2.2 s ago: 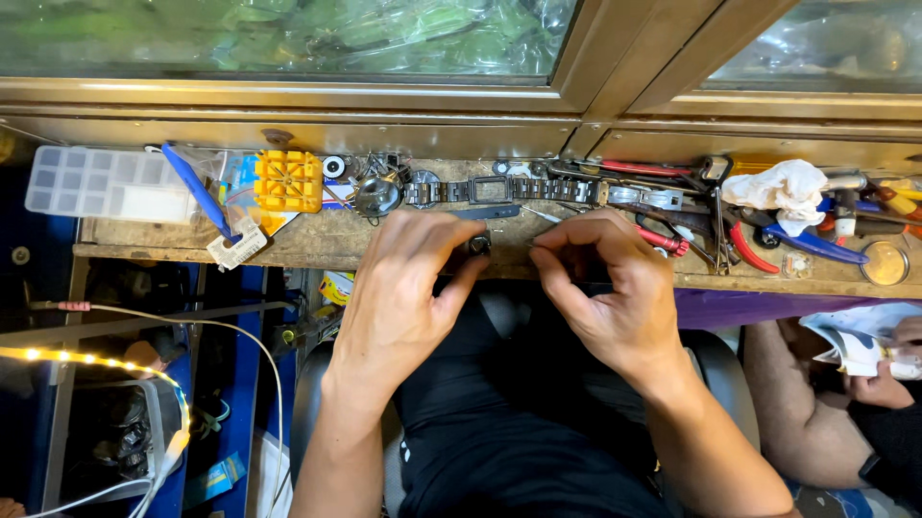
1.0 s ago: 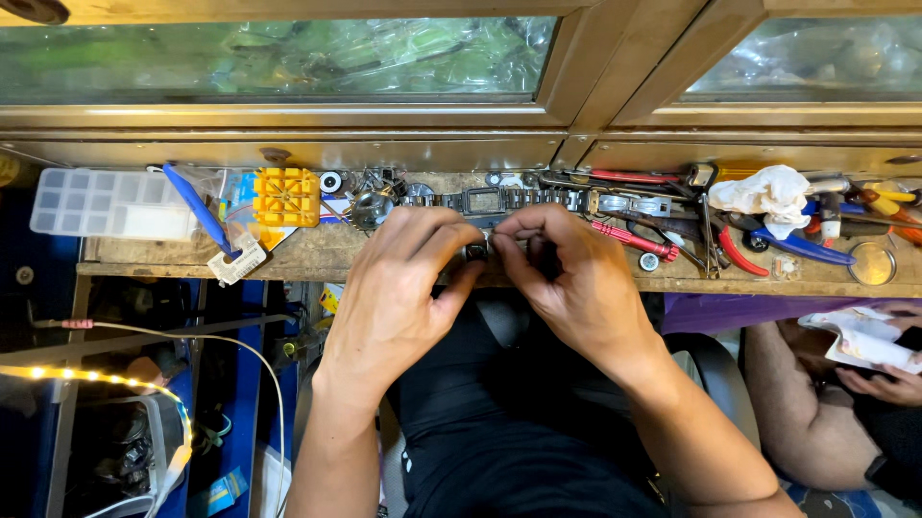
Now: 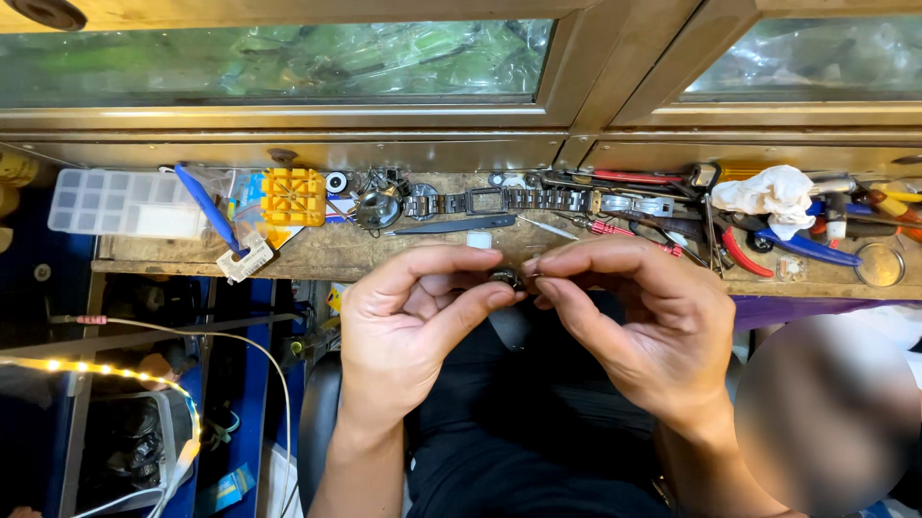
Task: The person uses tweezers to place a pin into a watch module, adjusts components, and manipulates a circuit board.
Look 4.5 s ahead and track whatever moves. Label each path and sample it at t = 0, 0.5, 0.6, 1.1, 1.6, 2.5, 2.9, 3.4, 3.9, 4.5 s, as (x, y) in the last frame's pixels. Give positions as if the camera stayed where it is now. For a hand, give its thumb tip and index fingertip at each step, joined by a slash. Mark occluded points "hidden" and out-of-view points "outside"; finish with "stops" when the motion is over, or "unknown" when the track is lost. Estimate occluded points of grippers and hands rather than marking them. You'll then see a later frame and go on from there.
small watch movement with black rectangular dial: (506, 279) (514, 283) (513, 283) (515, 278) (519, 275) (526, 275) (528, 277) (530, 289) (532, 298) (538, 313)
left hand: (502, 302)/(490, 260) (511, 307)/(495, 263) (512, 308)/(495, 263) (513, 301)/(497, 259) (519, 298)/(502, 258) (525, 296)/(512, 266) (526, 298)/(512, 268) (529, 309)/(511, 267) (530, 317)/(515, 278) (538, 334)/(535, 298)
right hand: (549, 288)/(555, 268) (553, 296)/(561, 279) (555, 293)/(562, 275) (552, 291)/(559, 274) (550, 284)/(554, 271) (554, 283)/(556, 271) (552, 287)/(554, 275) (564, 293)/(570, 278) (561, 305)/(567, 288) (555, 315)/(569, 311)

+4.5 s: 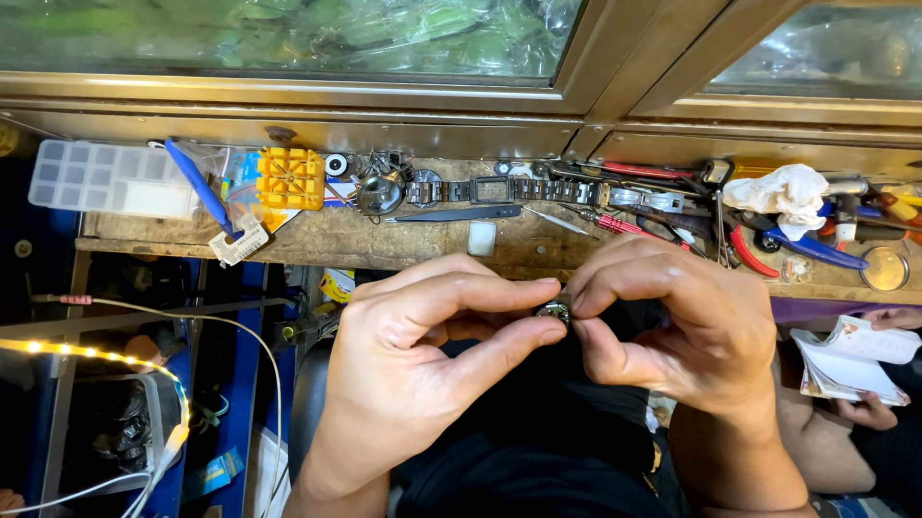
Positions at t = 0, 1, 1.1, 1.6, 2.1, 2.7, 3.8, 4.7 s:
small watch movement with black rectangular dial: (555, 309) (557, 287) (559, 286) (568, 294) (567, 300) (567, 303) (569, 314) (575, 321)
left hand: (556, 332)/(554, 294) (540, 314)/(569, 303) (546, 316)/(573, 306) (572, 333)/(561, 254) (573, 335)/(565, 271) (572, 338)/(566, 277) (571, 351)/(574, 290) (581, 357)/(577, 295)
right hand: (572, 311)/(586, 308) (584, 296)/(592, 282) (583, 297)/(594, 287) (588, 303)/(605, 293) (591, 300)/(607, 290) (596, 304)/(608, 293) (600, 329)/(608, 307) (612, 326)/(610, 309)

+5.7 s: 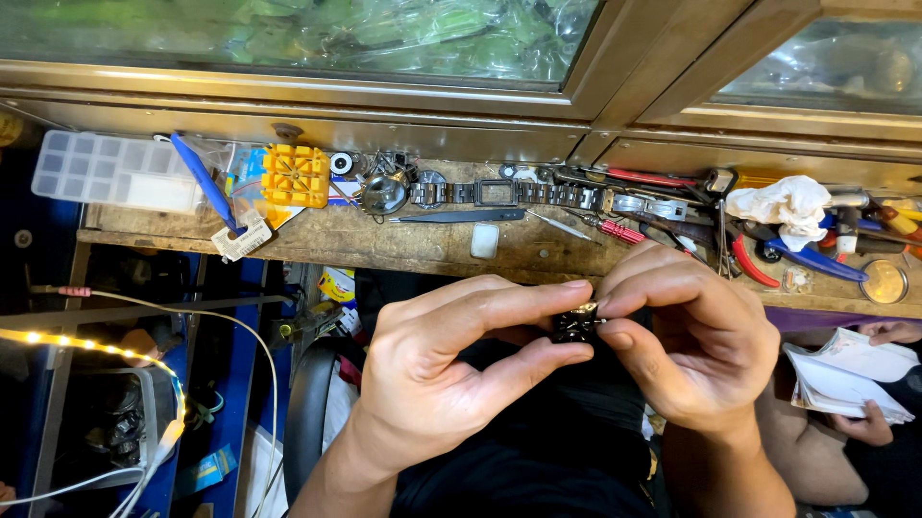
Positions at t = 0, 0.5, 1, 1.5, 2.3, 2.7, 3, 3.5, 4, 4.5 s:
small watch movement with black rectangular dial: (575, 324) (572, 321) (570, 309) (570, 307) (565, 318) (566, 322) (563, 322) (557, 318) stops
left hand: (584, 362)/(577, 295) (580, 358)/(577, 295) (578, 351)/(568, 274) (576, 345)/(570, 277) (574, 357)/(570, 294) (579, 357)/(574, 295) (568, 350)/(574, 295) (565, 351)/(563, 294) stops
right hand: (610, 326)/(614, 314) (607, 326)/(613, 312) (603, 312)/(607, 301) (601, 307)/(615, 298) (601, 320)/(604, 309) (592, 323)/(606, 313) (585, 321)/(598, 312) stops

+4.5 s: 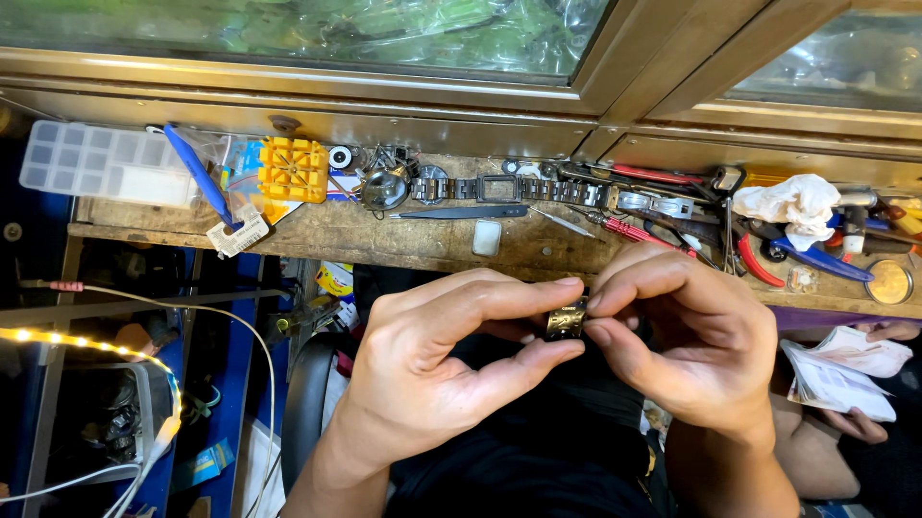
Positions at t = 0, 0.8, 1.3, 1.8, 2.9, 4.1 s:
right hand: (593, 323)/(602, 313) (594, 333)/(608, 319) (595, 331)/(603, 320) (596, 333)/(605, 318) (610, 316)/(601, 314) (616, 316)/(610, 321)

